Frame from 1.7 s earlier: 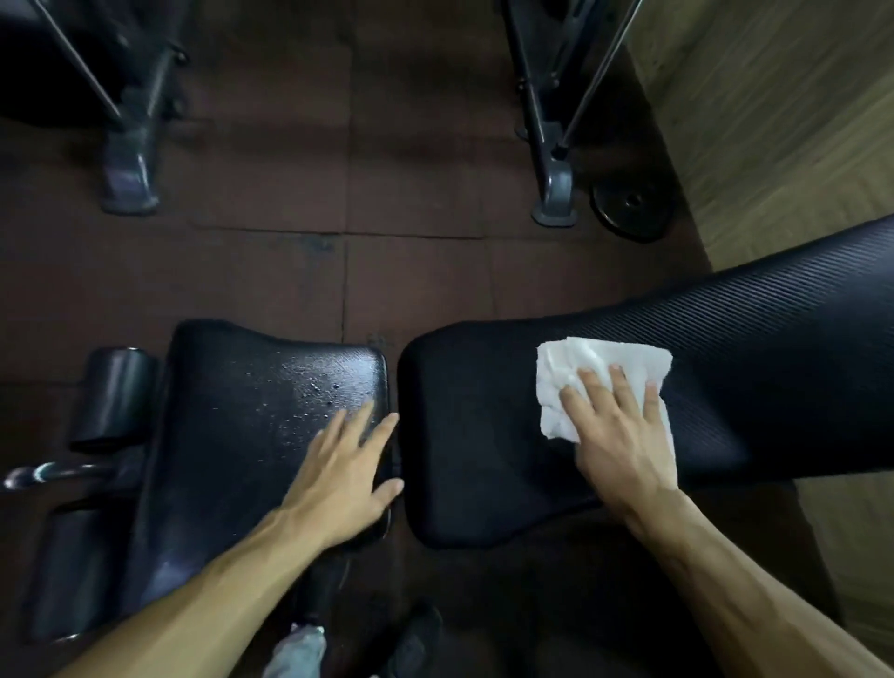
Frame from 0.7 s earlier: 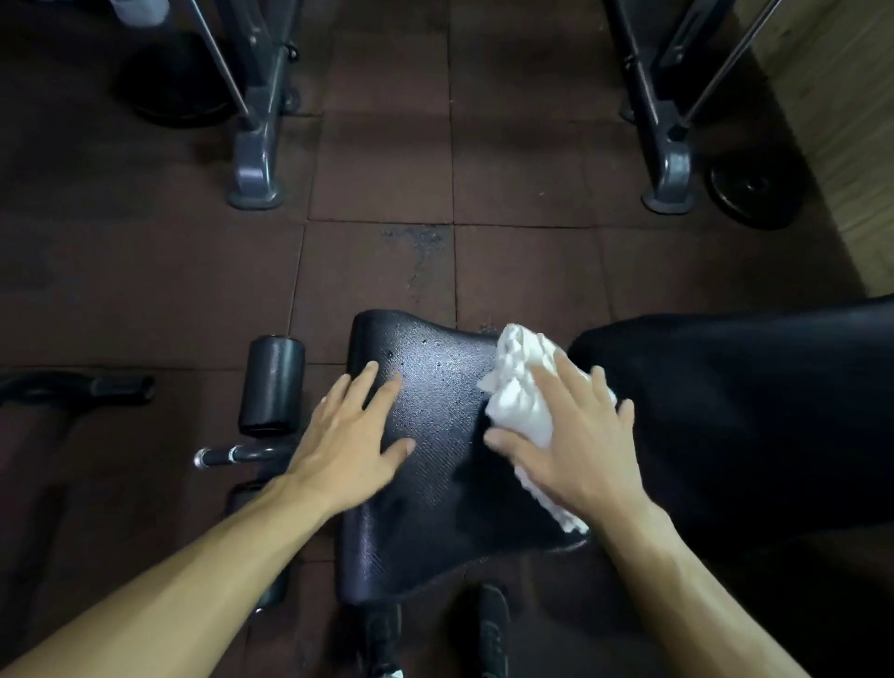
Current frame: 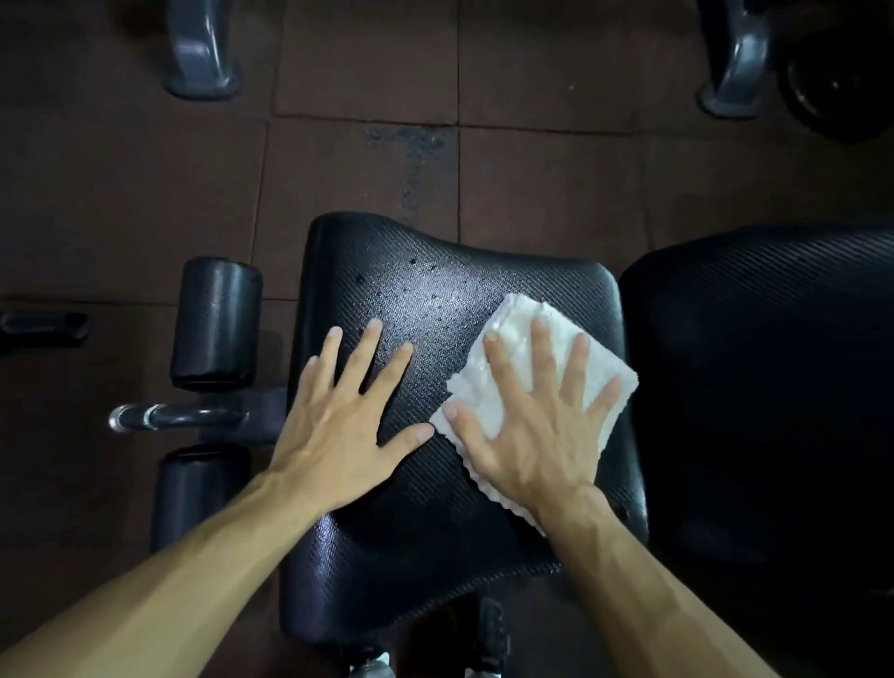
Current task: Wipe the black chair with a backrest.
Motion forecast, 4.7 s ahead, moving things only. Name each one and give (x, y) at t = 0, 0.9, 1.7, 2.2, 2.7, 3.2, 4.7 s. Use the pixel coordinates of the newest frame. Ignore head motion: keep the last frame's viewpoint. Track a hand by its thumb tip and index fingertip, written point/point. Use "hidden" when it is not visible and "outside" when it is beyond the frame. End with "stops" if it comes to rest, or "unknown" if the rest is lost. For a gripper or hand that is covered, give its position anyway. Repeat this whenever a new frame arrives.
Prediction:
white towel: (535, 403) (545, 330) (538, 310) (535, 346) (591, 426) (596, 500) (508, 370)
left hand: (429, 425)/(400, 349) (452, 321)/(440, 262) (450, 333)/(422, 268) (448, 393)/(418, 313) (494, 462)/(471, 365) (496, 471)/(478, 374) (418, 368)/(387, 281)
right hand: (452, 403)/(495, 339) (477, 336)/(492, 272) (473, 307)/(497, 246) (473, 366)/(488, 308) (529, 440)/(558, 376) (526, 511)/(568, 444) (436, 362)/(482, 295)

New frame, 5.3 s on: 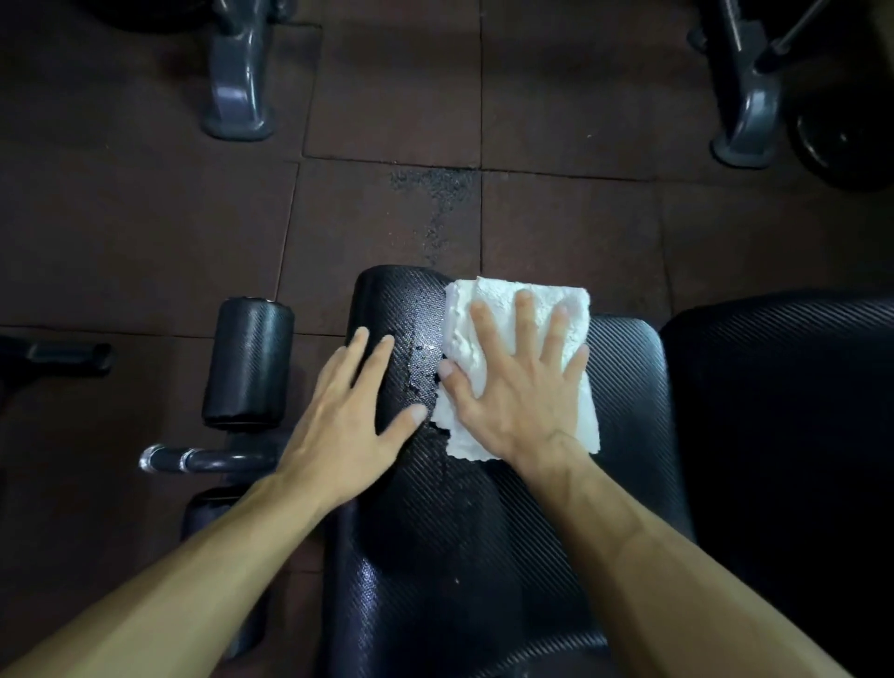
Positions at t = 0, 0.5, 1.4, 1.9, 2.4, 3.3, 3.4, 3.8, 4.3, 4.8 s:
white towel: (517, 368) (523, 369) (495, 434) (486, 354) (431, 338) (399, 443) (403, 454) (407, 442) (443, 525) (468, 593)
left hand: (420, 406)/(386, 331) (573, 382)/(550, 307) (558, 450)/(533, 369) (541, 355)/(536, 287) (485, 328)/(466, 268) (457, 439)/(402, 374) (460, 447)/(401, 384) (472, 430)/(421, 361) (525, 536)/(476, 452) (546, 624)/(509, 527)
right hand: (445, 360)/(482, 301) (583, 373)/(595, 317) (571, 411)/(572, 354) (569, 408)/(570, 350) (513, 378)/(513, 321) (493, 376)/(502, 319) (493, 376)/(502, 319) (496, 384)/(506, 324) (501, 397)/(509, 335) (501, 407)/(510, 348)

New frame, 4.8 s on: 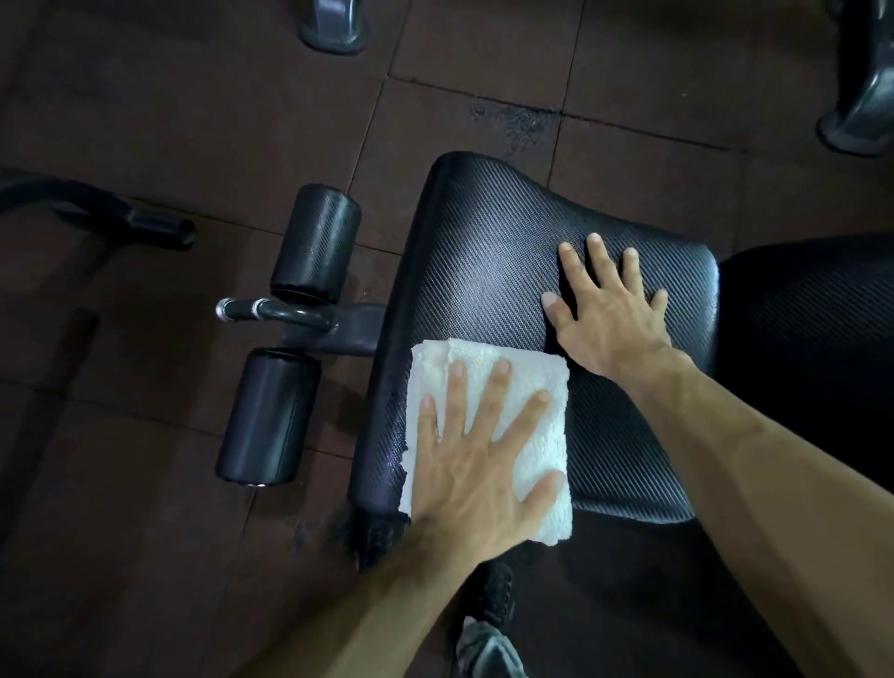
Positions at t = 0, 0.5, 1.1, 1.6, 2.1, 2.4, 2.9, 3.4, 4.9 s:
white towel: (487, 439) (486, 434) (460, 462) (447, 421) (432, 466) (503, 468) (572, 423) (623, 314) (600, 395)
left hand: (553, 475)/(535, 393) (388, 513)/(381, 365) (375, 524)/(379, 384) (359, 515)/(360, 370) (345, 506)/(334, 369) (366, 461)/(378, 370) (493, 381)/(485, 302) (531, 285)/(516, 220) (592, 406)/(614, 322)
right hand: (548, 293)/(566, 244) (419, 446)/(457, 378) (387, 466)/(434, 404) (373, 417)/(409, 353) (378, 533)/(374, 461) (451, 529)/(458, 454) (514, 413)/(550, 354) (572, 303)/(602, 244) (557, 431)/(619, 358)

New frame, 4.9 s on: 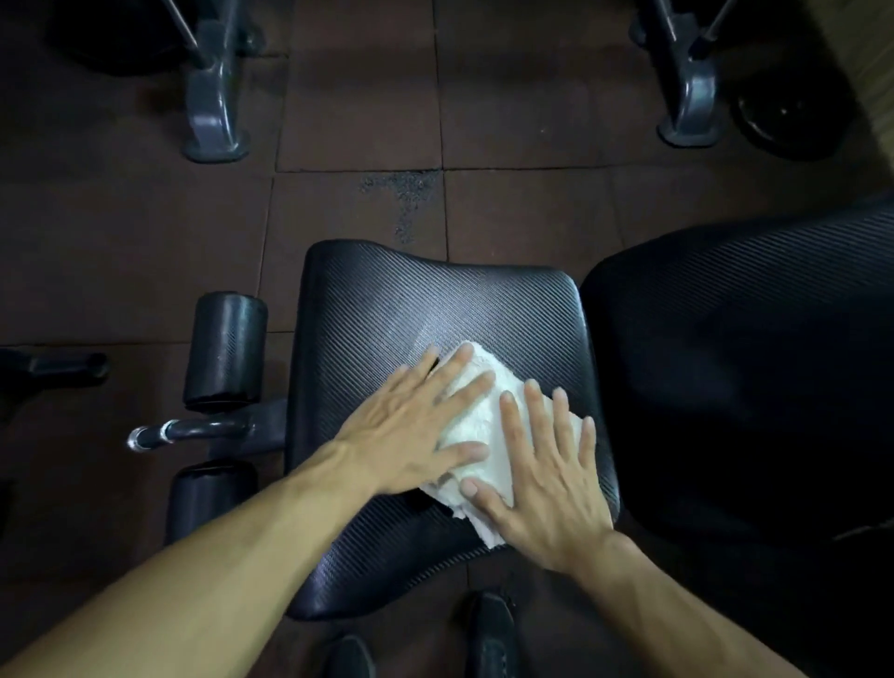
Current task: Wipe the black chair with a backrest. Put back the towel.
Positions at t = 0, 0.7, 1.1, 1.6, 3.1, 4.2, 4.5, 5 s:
white towel: (492, 436) (463, 440) (469, 441) (413, 431) hidden hidden hidden hidden
left hand: (485, 450)/(486, 365) (425, 493)/(396, 374) (399, 556)/(364, 401) (267, 669)/(174, 429) unknown
right hand: (460, 483)/(506, 394) (424, 461)/(459, 370) (404, 479)/(435, 393) (412, 497)/(380, 418) unknown

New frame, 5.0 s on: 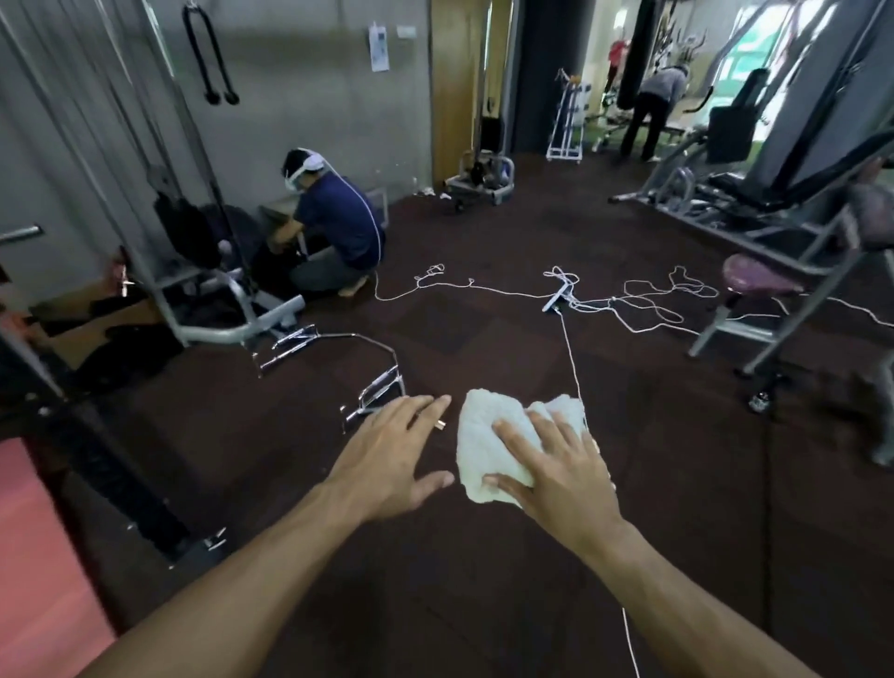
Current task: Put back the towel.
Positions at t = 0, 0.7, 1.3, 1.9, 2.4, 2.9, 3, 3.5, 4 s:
white towel: (517, 445) (521, 236) (540, 174) (567, 144) (619, 136) (657, 147) (667, 151) (752, 162) (855, 184)
left hand: (453, 472)/(442, 389) (480, 243)/(483, 211) (513, 183)/(514, 161) (545, 149)/(549, 132) (597, 140)/(610, 126) (643, 148)/(670, 144) (654, 150)/(682, 146) (737, 160)/(769, 149) (836, 182)/(875, 171)
right hand: (490, 470)/(507, 429) (501, 241)/(514, 233) (527, 179)/(535, 174) (557, 144)/(565, 146) (606, 138)/(619, 134) (650, 147)/(665, 146) (661, 150)/(676, 150) (742, 162)/(761, 162) (839, 184)/(863, 186)

